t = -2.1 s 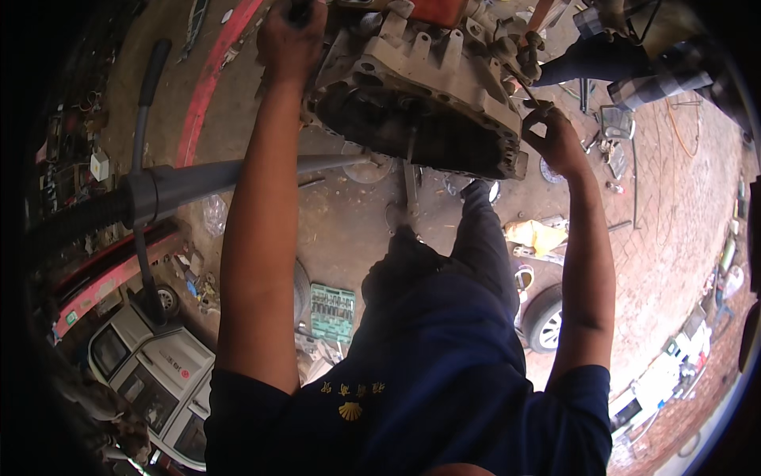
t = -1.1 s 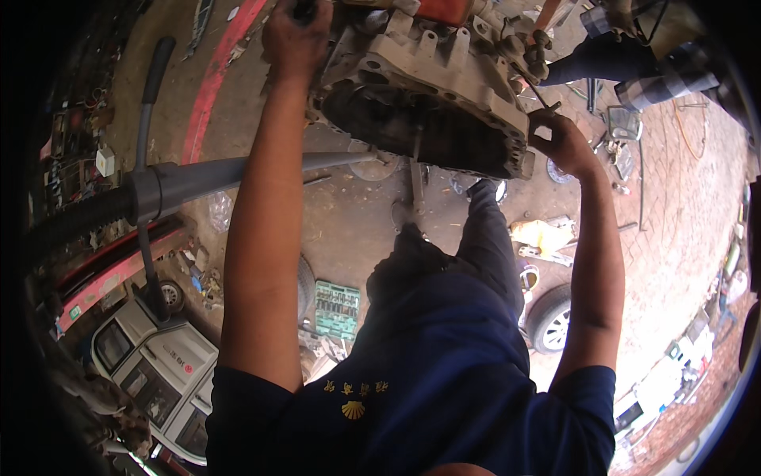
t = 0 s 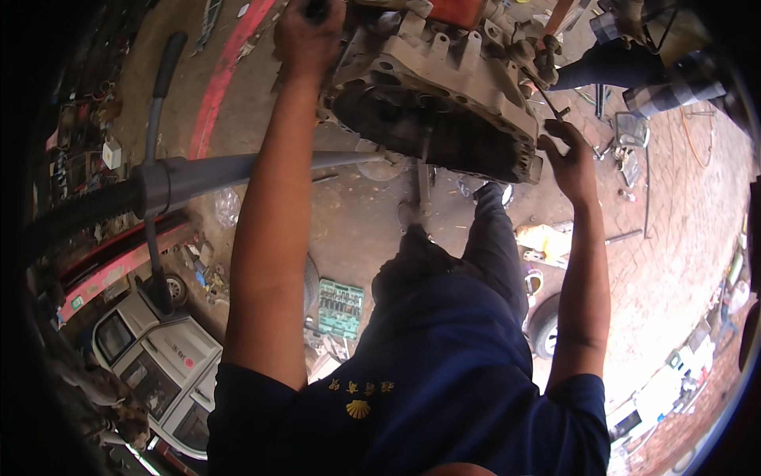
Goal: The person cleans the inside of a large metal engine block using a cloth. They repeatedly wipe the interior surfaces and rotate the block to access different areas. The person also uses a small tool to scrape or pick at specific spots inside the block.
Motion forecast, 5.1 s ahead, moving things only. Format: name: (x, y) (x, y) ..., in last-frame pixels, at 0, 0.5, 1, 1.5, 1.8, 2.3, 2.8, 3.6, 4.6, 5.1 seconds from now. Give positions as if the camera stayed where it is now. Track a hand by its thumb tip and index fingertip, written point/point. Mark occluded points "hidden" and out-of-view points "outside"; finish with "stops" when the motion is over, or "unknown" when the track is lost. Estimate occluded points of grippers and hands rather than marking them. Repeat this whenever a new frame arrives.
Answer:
small syringe-like tool with yellow tip: hidden hidden (378, 161) hidden hidden hidden (427, 174) (425, 213) (359, 118) (362, 112)
left hand: outside outside (345, 0)/(337, 2) (337, 1)/(330, 2) (334, 1)/(330, 3) outside/(332, 3) (327, 1)/(320, 1) outside outside/(335, 1) (352, 4)/(337, 6)
right hand: (545, 137)/(549, 127) (376, 214)/(372, 148) (367, 184)/(368, 167) (431, 224)/(432, 223) (435, 222)/(436, 210) (422, 172)/(420, 136) (433, 193)/(444, 167) (426, 240)/(426, 211) (363, 153)/(373, 147) (382, 121)/(378, 126)

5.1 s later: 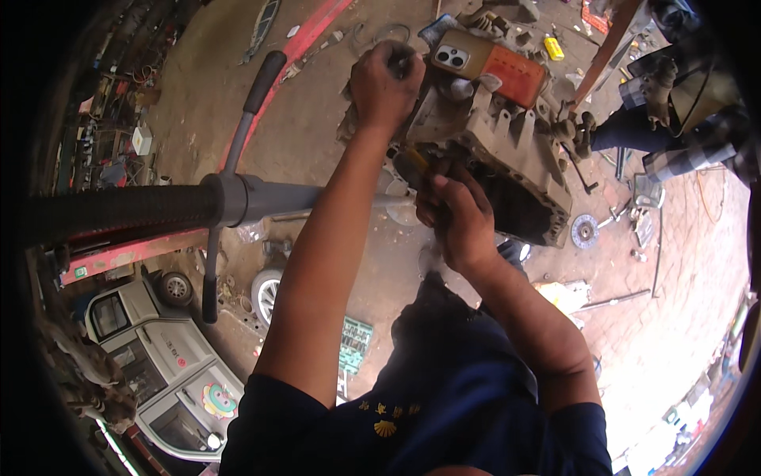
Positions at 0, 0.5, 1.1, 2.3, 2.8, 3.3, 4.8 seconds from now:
small syringe-like tool with yellow tip: (422, 165) (426, 169) (425, 170) (401, 203) (385, 194) (377, 187) (379, 193)
right hand: (440, 178)/(434, 181) (446, 176)/(436, 181) (448, 176)/(437, 183) (371, 264)/(382, 208) (341, 238)/(364, 210) (334, 225)/(361, 204) (337, 226)/(362, 206)

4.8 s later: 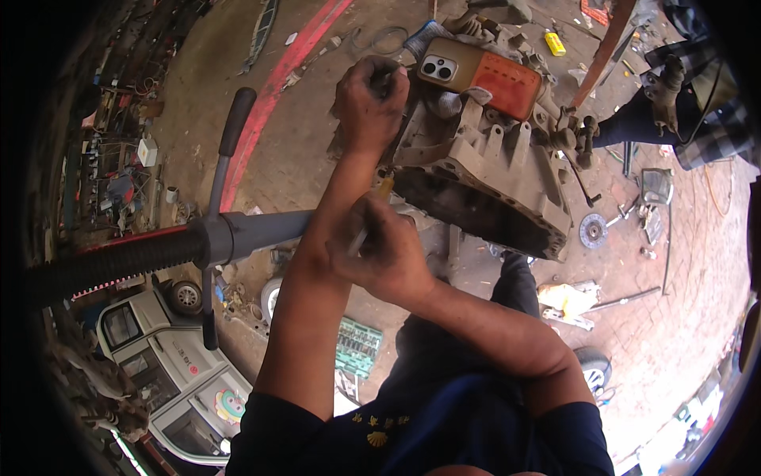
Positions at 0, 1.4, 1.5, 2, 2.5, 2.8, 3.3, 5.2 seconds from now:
small syringe-like tool with yellow tip: (371, 214) (367, 212) (367, 212) (367, 211) (375, 212) (383, 246) (451, 279) (427, 246)
left hand: (401, 70)/(391, 71) (400, 69)/(389, 70) (401, 69)/(389, 71) (400, 68)/(389, 71) (404, 69)/(393, 69) (382, 72)/(376, 71) (373, 71)/(369, 69) (399, 68)/(387, 66)
right hand: (330, 249)/(354, 228) (329, 250)/(355, 223) (328, 249)/(355, 222) (328, 246)/(349, 227) (333, 252)/(357, 227) (365, 295)/(373, 264) (434, 309)/(448, 279) (415, 297)/(421, 271)

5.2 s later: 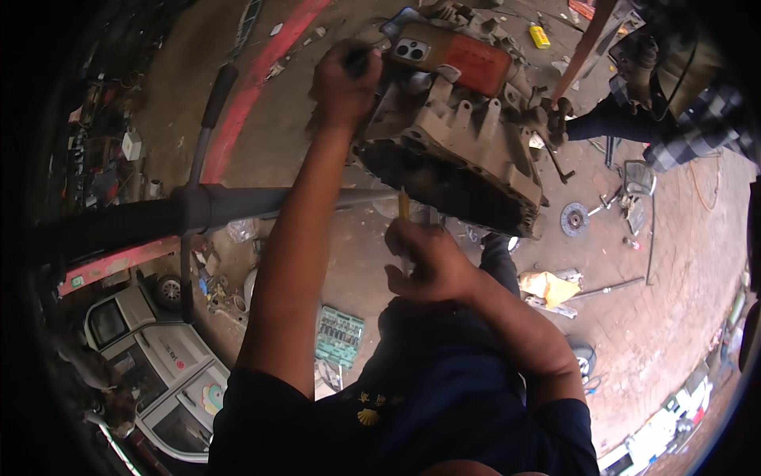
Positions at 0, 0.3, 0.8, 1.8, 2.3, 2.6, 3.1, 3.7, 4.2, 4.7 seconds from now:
small syringe-like tool with yellow tip: (404, 223) (369, 189) (378, 236) (573, 80) (564, 64) (576, 80) (563, 71) (547, 62) (547, 67) (545, 49)
right hand: (393, 274)/(398, 248) (352, 237)/(358, 210) (384, 276)/(362, 239) (556, 102)/(560, 85) (560, 78)/(552, 68) (571, 88)/(571, 73) (579, 102)/(588, 88) (553, 50)/(538, 50) (561, 53)/(541, 54) (550, 37)/(538, 43)

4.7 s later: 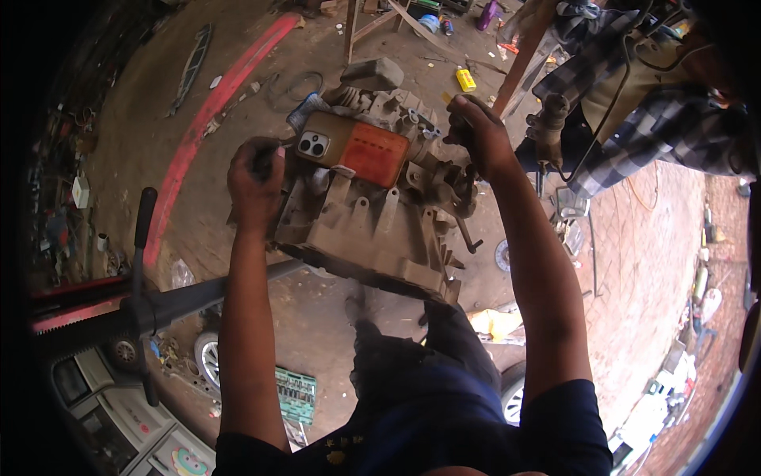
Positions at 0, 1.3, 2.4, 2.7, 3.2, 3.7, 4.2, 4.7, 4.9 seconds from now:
small syringe-like tool with yellow tip: (455, 111) (470, 222) (450, 221) (458, 217) (437, 222) (439, 222) hidden hidden hidden
smartphone in brown and orange case: (352, 149) (352, 149) (352, 149) (352, 149) (352, 149) (352, 149) (346, 150) (359, 135) (393, 126)
right hand: (459, 99)/(448, 105) (418, 234)/(467, 198) (448, 205)/(440, 210) (464, 205)/(457, 202) (424, 215)/(422, 222) (421, 219)/(417, 224) (382, 167)/(376, 135) (372, 172)/(388, 135) (420, 145)/(392, 141)

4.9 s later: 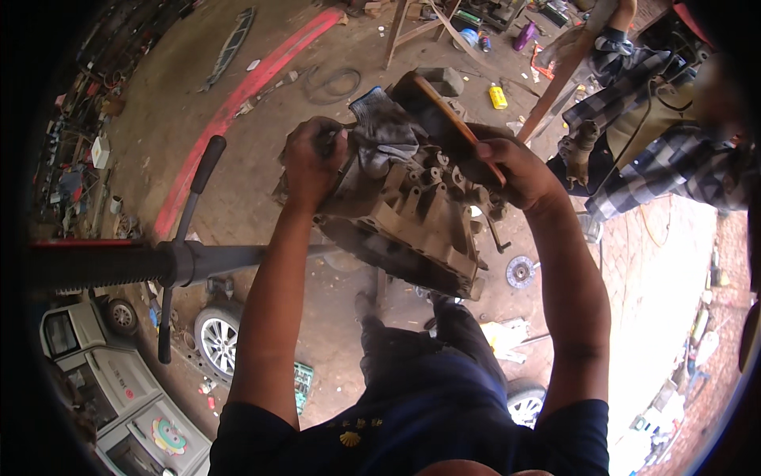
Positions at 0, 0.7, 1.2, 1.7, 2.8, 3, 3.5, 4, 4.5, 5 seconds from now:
small syringe-like tool with yellow tip: hidden hidden hidden hidden (481, 300) (473, 312) (501, 292) (494, 295) (466, 321) (447, 342)
smartphone in brown and orange case: (452, 124) (430, 129) hidden hidden hidden hidden hidden hidden hidden hidden
left hand: (343, 133)/(334, 129) (333, 133)/(326, 127) (332, 131)/(323, 124) (340, 121)/(330, 118) (326, 112)/(319, 110) (329, 113)/(323, 110) (321, 112)/(315, 109) (316, 114)/(313, 113) (322, 114)/(317, 111) (326, 114)/(320, 111)
right hand: (476, 142)/(446, 138) (438, 139)/(418, 149) (445, 167)/(441, 144) (514, 259)/(513, 264) (496, 317)/(487, 304) (494, 325)/(482, 315) (511, 307)/(508, 295) (499, 310)/(493, 292) (462, 353)/(460, 334) (434, 354)/(441, 332)

